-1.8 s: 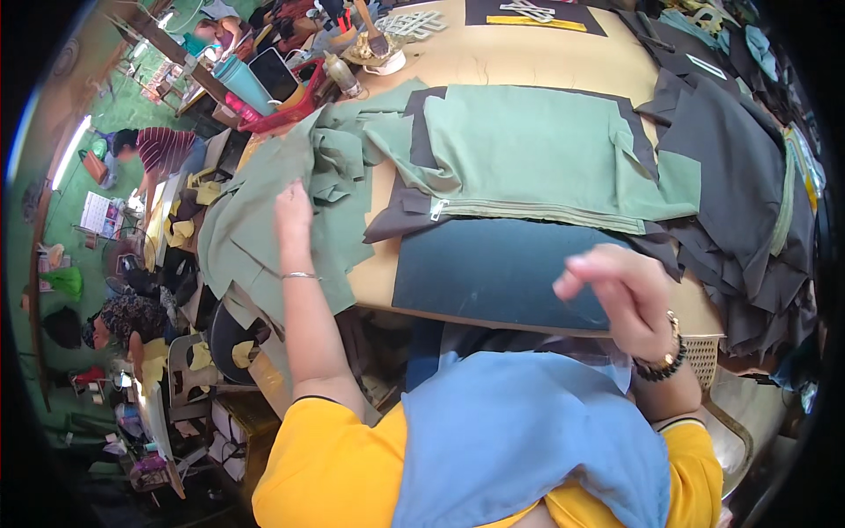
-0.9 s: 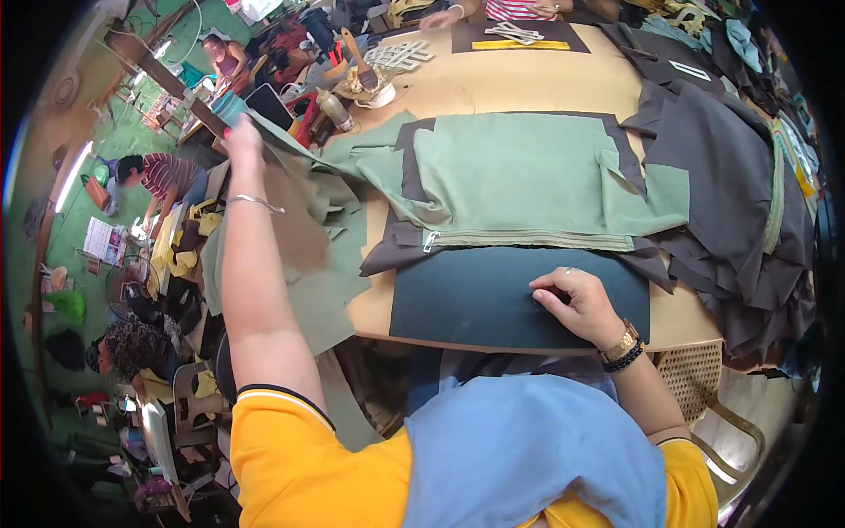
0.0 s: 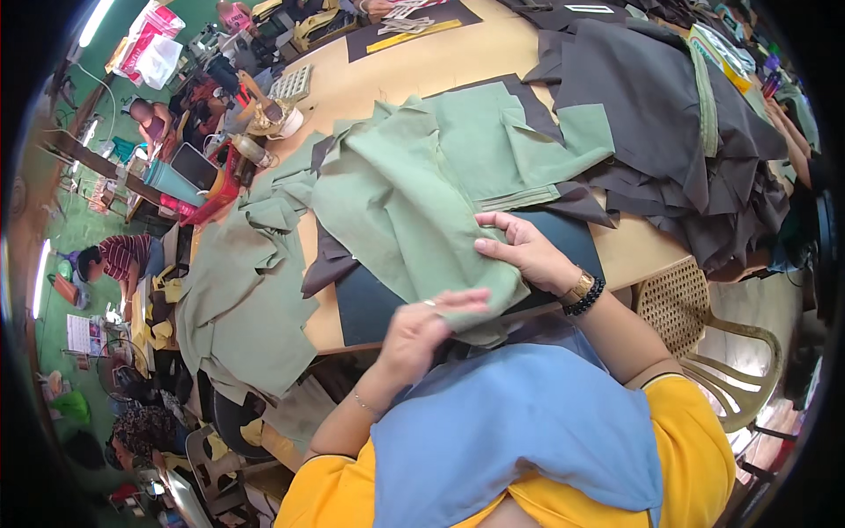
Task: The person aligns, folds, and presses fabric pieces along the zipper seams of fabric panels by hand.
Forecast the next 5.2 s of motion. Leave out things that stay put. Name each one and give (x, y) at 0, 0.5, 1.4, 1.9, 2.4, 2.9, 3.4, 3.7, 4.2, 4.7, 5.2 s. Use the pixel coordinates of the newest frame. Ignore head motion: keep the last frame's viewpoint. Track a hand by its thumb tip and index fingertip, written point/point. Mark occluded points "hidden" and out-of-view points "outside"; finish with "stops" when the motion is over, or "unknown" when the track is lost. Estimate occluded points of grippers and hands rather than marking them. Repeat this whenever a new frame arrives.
green fabric piece: (409, 224) (387, 233) (423, 257) (476, 270) (456, 306) (477, 286) (474, 289) (469, 282) (475, 306) stops
left hand: (443, 320)/(478, 306) (243, 275)/(266, 249) (350, 271)/(336, 250) (475, 324)/(456, 313) (328, 286)/(323, 284) (431, 243)/(421, 225) (433, 235)/(427, 233) (419, 236)/(416, 236) (442, 275)/(439, 271) stops
right hand: (476, 242)/(468, 222) (489, 243)/(478, 236) (503, 247)/(491, 236) (532, 291)/(552, 275) (525, 245)/(535, 239) (512, 229)/(522, 226) (484, 230)/(491, 225) (468, 223)/(477, 217) (487, 265)/(491, 260) (489, 258)/(492, 251) (490, 260)/(490, 251)

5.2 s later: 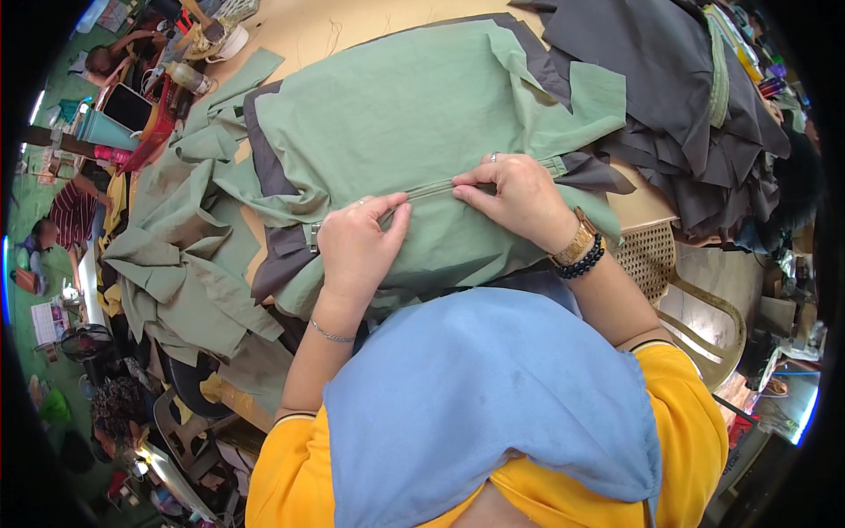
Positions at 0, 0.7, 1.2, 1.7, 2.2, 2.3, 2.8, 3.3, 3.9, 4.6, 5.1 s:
green fabric piece: (446, 244) (446, 242) (446, 241) (444, 243) (444, 242) (445, 241) (465, 239) (474, 232) (469, 236) (493, 227) (495, 226)
left hand: (405, 206)/(399, 198) (406, 207)/(400, 197) (403, 209)/(399, 203) (401, 204)/(395, 201) (401, 208)/(395, 199) (406, 209)/(403, 192) (462, 255)/(448, 198) (477, 269)/(459, 195) (510, 263)/(487, 188) (514, 267)/(497, 184) (520, 265)/(498, 183)
right hand: (461, 191)/(461, 180) (461, 192)/(462, 183) (464, 192)/(461, 180) (465, 193)/(466, 184) (465, 191)/(465, 183) (465, 192)/(466, 184) (493, 191)/(501, 183) (507, 181)/(514, 175) (509, 185)/(516, 177) (539, 175)/(545, 170) (536, 173)/(544, 170)

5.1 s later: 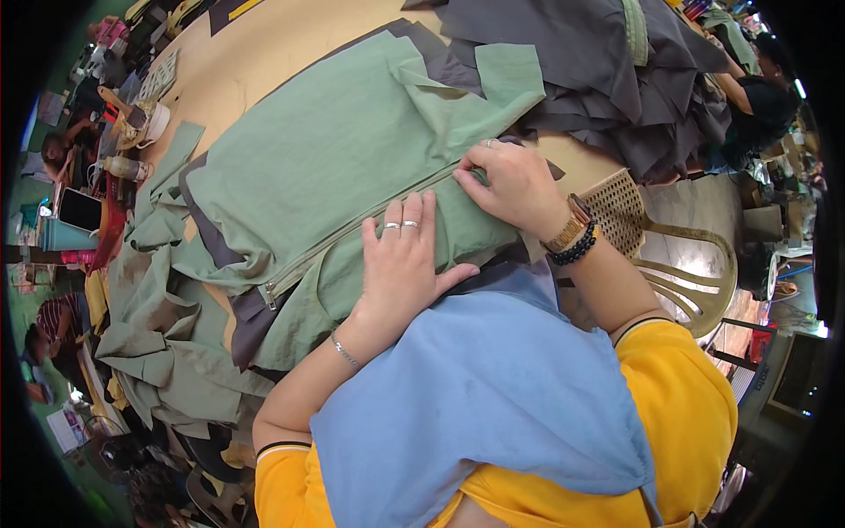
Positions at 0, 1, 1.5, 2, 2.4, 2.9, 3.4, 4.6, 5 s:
green fabric piece: (436, 238) (433, 237) (422, 242) (418, 240) (419, 242) (423, 240) (425, 240) (409, 250) (380, 269)
left hand: (473, 268)/(427, 194) (465, 270)/(429, 204) (468, 263)/(429, 196) (478, 259)/(445, 192) (479, 255)/(447, 186) (484, 253)/(448, 183) (488, 248)/(453, 178) (406, 265)/(383, 216) (338, 255)/(331, 256)
right hand: (462, 173)/(470, 167) (454, 184)/(465, 177) (452, 184)/(462, 181) (474, 180)/(467, 166) (481, 176)/(482, 166) (477, 170)/(484, 165) (494, 174)/(491, 158) (474, 175)/(456, 154) (400, 252)/(375, 224)

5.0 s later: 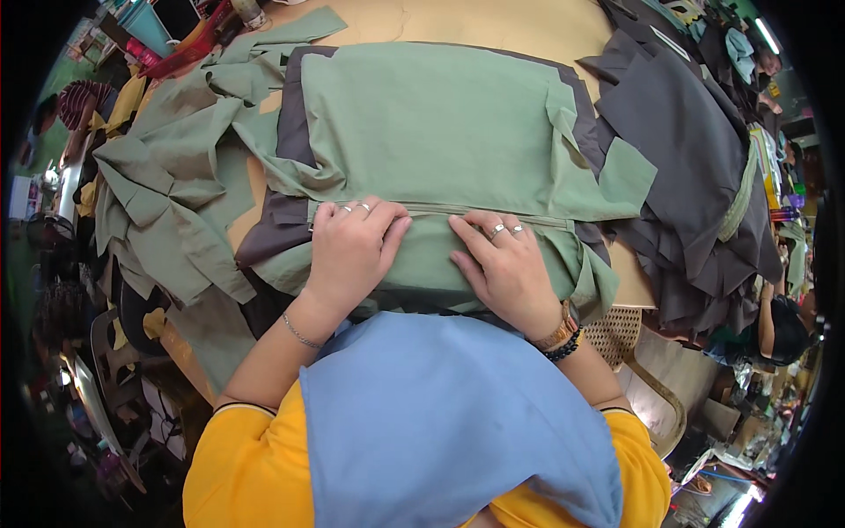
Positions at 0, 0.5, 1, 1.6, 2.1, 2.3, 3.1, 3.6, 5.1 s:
green fabric piece: (433, 259) (437, 260) (435, 260) (432, 261) (426, 262) (421, 261) (416, 260) (413, 257) (387, 255)
left hand: (404, 221)/(397, 218) (417, 224)/(409, 215) (403, 215)/(392, 212) (405, 212)/(391, 209) (406, 212)/(392, 208) (401, 214)/(391, 211) (369, 213)/(357, 210) (363, 214)/(352, 211) (292, 219)/(299, 176)
right hand: (458, 255)/(456, 219) (462, 255)/(462, 219) (460, 254)/(462, 215) (461, 253)/(457, 218) (448, 257)/(446, 218) (420, 265)/(421, 218) (417, 266)/(423, 214) (417, 265)/(423, 215) (389, 266)/(388, 214)

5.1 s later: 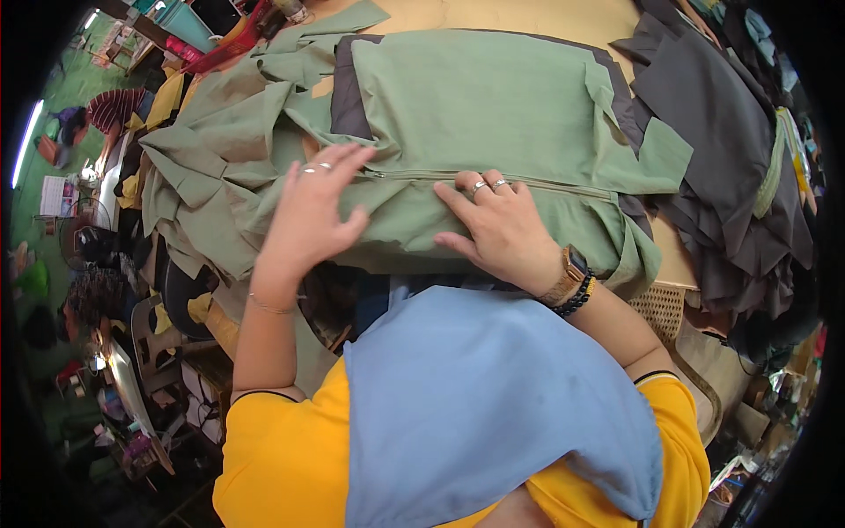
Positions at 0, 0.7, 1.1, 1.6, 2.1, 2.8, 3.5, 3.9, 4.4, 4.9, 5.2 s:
green fabric piece: (442, 224) (477, 231) (477, 231) (463, 228) (470, 227) (468, 223) (477, 228) stops
left hand: (350, 191)/(356, 150) (376, 199)/(367, 182) (369, 193)/(365, 181) (372, 192)/(371, 174) (378, 159)/(377, 155) (419, 192)/(416, 181) (410, 184)/(403, 181) (408, 182)/(394, 180) (406, 184)/(391, 186) (408, 187)/(393, 184) (385, 186)/(374, 190)
right hand: (444, 236)/(442, 185) (446, 238)/(443, 186) (442, 241)/(438, 192) (417, 236)/(411, 180) (395, 235)/(394, 181) (467, 226)/(468, 190) (466, 226)/(467, 192) (466, 225)/(466, 190) (465, 225)/(465, 189) (430, 227)/(426, 188) (428, 229)/(426, 187)

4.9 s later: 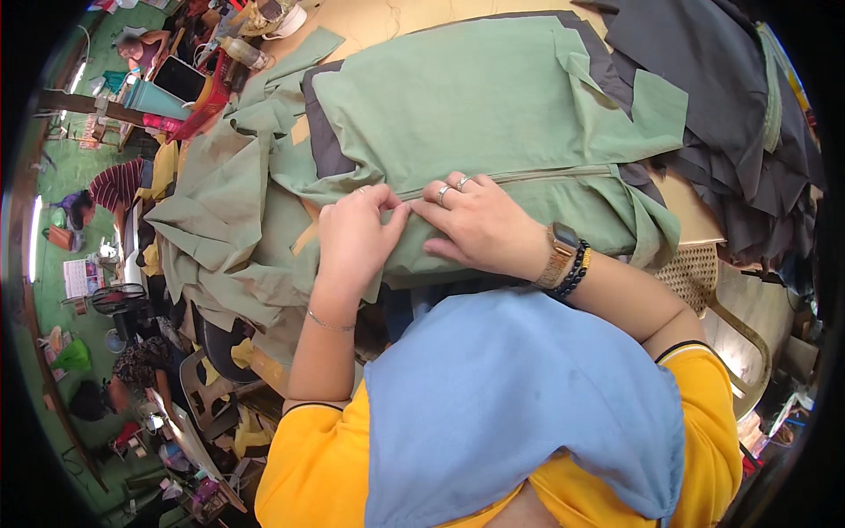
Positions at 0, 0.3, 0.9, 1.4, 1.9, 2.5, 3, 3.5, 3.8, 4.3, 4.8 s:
green fabric piece: (482, 232) (478, 235) (479, 235) (476, 233) (475, 237) (477, 237) (479, 235) (513, 226) (508, 230) (504, 229) (395, 288)
green and gray fabric panel with zipper: (469, 102) (469, 102) (469, 102) (469, 102) (469, 102) (469, 102) (469, 102) (469, 102) (469, 102) (469, 102) (471, 196)
left hand: (404, 209)/(389, 209) (381, 215)/(372, 219) (379, 208)/(368, 210) (374, 214)/(364, 215) (377, 212)/(369, 218) (357, 219)/(347, 221) (357, 219)/(348, 219) (356, 219)/(350, 201) (353, 214)/(351, 203) (465, 200)/(447, 165) (298, 202)/(298, 203)
right hand: (434, 244)/(420, 207) (433, 246)/(420, 206) (433, 248)/(412, 210) (432, 247)/(411, 208) (414, 244)/(400, 209) (415, 245)/(404, 210) (416, 243)/(400, 208) (404, 263)/(391, 206) (481, 248)/(474, 181) (559, 234)/(580, 167) (705, 119)/(629, 83)

